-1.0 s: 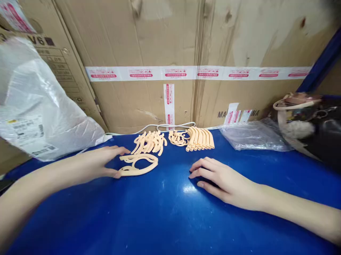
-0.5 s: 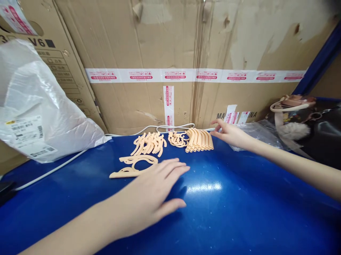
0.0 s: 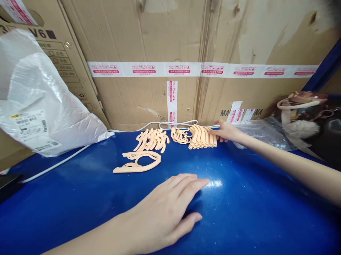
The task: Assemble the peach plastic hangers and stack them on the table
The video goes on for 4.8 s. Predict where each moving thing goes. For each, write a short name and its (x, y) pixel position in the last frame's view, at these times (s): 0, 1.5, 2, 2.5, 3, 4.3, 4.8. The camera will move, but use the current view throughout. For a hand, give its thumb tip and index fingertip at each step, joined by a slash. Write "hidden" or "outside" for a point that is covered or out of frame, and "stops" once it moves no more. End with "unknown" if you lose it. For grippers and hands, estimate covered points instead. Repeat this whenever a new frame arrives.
peach hanger hook: hidden hidden hidden (185, 135) (178, 123) (205, 173) (205, 173)
left hand: (198, 216)/(208, 184) (187, 196)/(187, 195) (189, 200)/(187, 193) (186, 199)/(185, 196) (187, 200)/(184, 197) (149, 136)/(138, 138) (150, 139)/(141, 137)
right hand: (208, 132)/(213, 125) (208, 203)/(202, 192) (185, 132)/(186, 132) (181, 136)/(183, 136) (182, 126)/(181, 128) (212, 181)/(215, 180) (213, 180)/(216, 179)

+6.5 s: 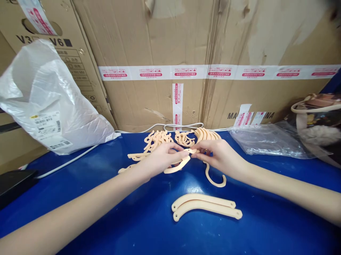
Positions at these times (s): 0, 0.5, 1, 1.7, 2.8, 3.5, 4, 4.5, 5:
peach long hanger arm: (207, 206) (207, 206) (207, 206) (207, 206) (207, 206) (206, 206) (214, 205) (219, 213) (209, 203)
peach hanger hook: (212, 182) (212, 182) (212, 182) (212, 182) (212, 182) (218, 160) stops
peach notched hanger end piece: (180, 166) (181, 171) (181, 174) (184, 168) (185, 167) (181, 169) stops
peach notched hanger end piece: (192, 151) (190, 165) (191, 167) (194, 165) stops
left hand: (191, 153)/(187, 155) (179, 176)/(178, 175) (171, 179)/(175, 182) (175, 180)/(184, 173) (178, 182)/(186, 173) (181, 200)/(186, 203) (192, 207)/(190, 207) (193, 207)/(191, 208) (184, 162)/(185, 169)
right hand: (193, 155)/(191, 153) (192, 168)/(193, 165) (193, 173)/(192, 168) (198, 166)/(193, 168) (209, 162)/(210, 167) (204, 179)/(208, 177) (210, 180)/(212, 178) (207, 175)/(207, 175) (209, 178)/(208, 178)

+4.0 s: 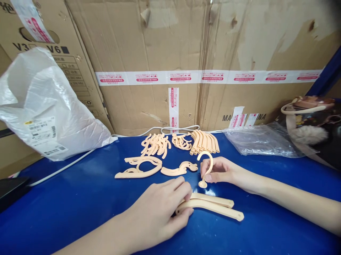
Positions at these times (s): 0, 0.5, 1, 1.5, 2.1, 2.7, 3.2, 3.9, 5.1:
peach long hanger arm: (209, 206) (214, 214) (203, 204) (134, 198) (184, 177) (187, 183) (186, 187) (149, 178) (185, 190)
peach hanger hook: (211, 162) (211, 161) (211, 162) (210, 162) (204, 159) (201, 161) (200, 163) (202, 163) (203, 162)
left hand: (188, 208)/(186, 208) (189, 208)/(187, 209) (178, 164)/(179, 171) (186, 207)/(176, 207) (187, 182)/(185, 194) (189, 189)/(191, 195) (190, 192)/(198, 177) (178, 191)/(200, 179) (187, 195)/(195, 187)
right hand: (204, 181)/(206, 179) (202, 177)/(202, 176) (203, 179)/(203, 179) (203, 176)/(202, 173) (200, 168)/(195, 157) (199, 170)/(193, 151) (199, 173)/(190, 151) (198, 172)/(189, 151) (196, 171)/(189, 150)

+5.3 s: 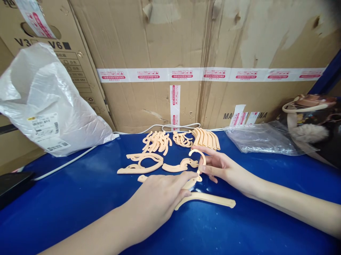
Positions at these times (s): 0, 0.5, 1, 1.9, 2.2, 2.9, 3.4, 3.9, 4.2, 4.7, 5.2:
peach long hanger arm: (186, 184) (188, 187) (185, 185) (173, 189) (163, 196) (160, 202) (160, 201) (128, 202) (135, 191) (135, 191) (145, 191)
peach long hanger arm: (205, 197) (205, 197) (205, 197) (205, 197) (194, 190) (196, 179) (197, 183) (200, 187) (210, 181) (201, 170) (199, 166)
peach hanger hook: (204, 158) (203, 161) (205, 159) (195, 156) (183, 149) (183, 153) (187, 155) (190, 159) (194, 166) stops
left hand: (187, 188)/(196, 178) (189, 189)/(194, 182) (188, 185)/(191, 168) (193, 180)/(186, 187) (189, 170)/(182, 175) (185, 165)/(192, 172) (189, 174)/(194, 181) (185, 181)/(183, 198) (189, 191)/(180, 203) (189, 193)/(180, 205) (202, 207)/(191, 206)
right hand: (197, 166)/(190, 148) (197, 169)/(189, 150) (198, 167)/(191, 148) (194, 190)/(187, 164) (197, 188)/(193, 194) (198, 185)/(198, 191) (199, 187)/(199, 192) (197, 191)/(208, 198) (197, 195)/(209, 185) (198, 192)/(199, 175) (199, 179)/(197, 181)

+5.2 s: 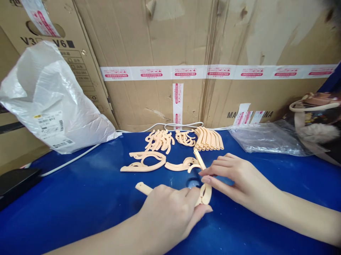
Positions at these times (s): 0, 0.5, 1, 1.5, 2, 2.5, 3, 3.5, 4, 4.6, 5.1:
peach long hanger arm: (148, 191) (211, 190) (221, 179) (207, 178) (205, 186) (202, 185) (200, 187) (201, 188) (202, 189) (203, 192) (202, 195)
peach long hanger arm: (203, 166) (212, 156) (214, 159) (211, 152) (208, 159) (211, 155) (210, 157) stops
peach hanger hook: (197, 166) (210, 160) (214, 166) (211, 157) (203, 163) (205, 162) (204, 165) (204, 166) stops
peach notched hanger end piece: (180, 167) (180, 167) (195, 164) (191, 154) (184, 169) (188, 180) (185, 187) (186, 191) (184, 195) (185, 198) (185, 201)
left hand: (207, 208)/(195, 207) (196, 185)/(201, 189) (188, 168)/(196, 166) (177, 160)/(198, 150) (182, 167)/(177, 184) (186, 175)/(181, 199) (188, 191)/(182, 194) (189, 190)/(183, 192) (187, 193)/(182, 200) (188, 194)/(182, 201) (192, 203)/(185, 206)
right hand: (204, 179)/(201, 182) (220, 165)/(220, 169) (222, 160)/(223, 162) (213, 181)/(217, 187) (203, 190)/(201, 188) (204, 189)/(196, 185) (204, 191)/(196, 190) (204, 194)/(200, 194) (205, 195)/(199, 194) (205, 196)/(200, 196) (206, 201)/(200, 197)

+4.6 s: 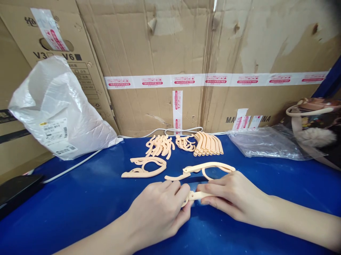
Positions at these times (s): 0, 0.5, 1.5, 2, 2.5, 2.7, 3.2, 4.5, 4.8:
peach long hanger arm: (202, 196) (202, 199) (208, 198) (205, 205) (204, 209) (203, 207) (211, 213) (194, 175) (191, 170)
peach long hanger arm: (210, 164) (210, 164) (199, 164) (207, 160) (209, 160) (208, 159) (198, 179) (193, 206) (192, 202)
peach hanger hook: (204, 171) (204, 172) (197, 171) (200, 162) (201, 162) (200, 162) (196, 186) (193, 195) (190, 189)
peach notched hanger end piece: (185, 201) (185, 205) (141, 189) (187, 185) (194, 197) (195, 199) (200, 198) hidden hidden
peach notched hanger end piece: (183, 176) (183, 176) (183, 176) (183, 176) (183, 176) (183, 176) (183, 176) hidden (216, 181)
left hand: (188, 198)/(182, 205) (192, 206)/(186, 210) (178, 210)/(180, 212) (179, 188)/(190, 183) (177, 195)/(200, 195) (191, 208)/(198, 195) (192, 213)/(207, 214) (178, 178)/(186, 181) (177, 174)/(184, 179)
right hand: (205, 199)/(200, 200) (206, 205)/(200, 201) (210, 170)/(204, 173) (210, 169)/(205, 168) (209, 170)/(206, 169) (210, 167)/(207, 170) (210, 182)/(212, 186) (214, 166)/(214, 175) (215, 189)/(208, 187)

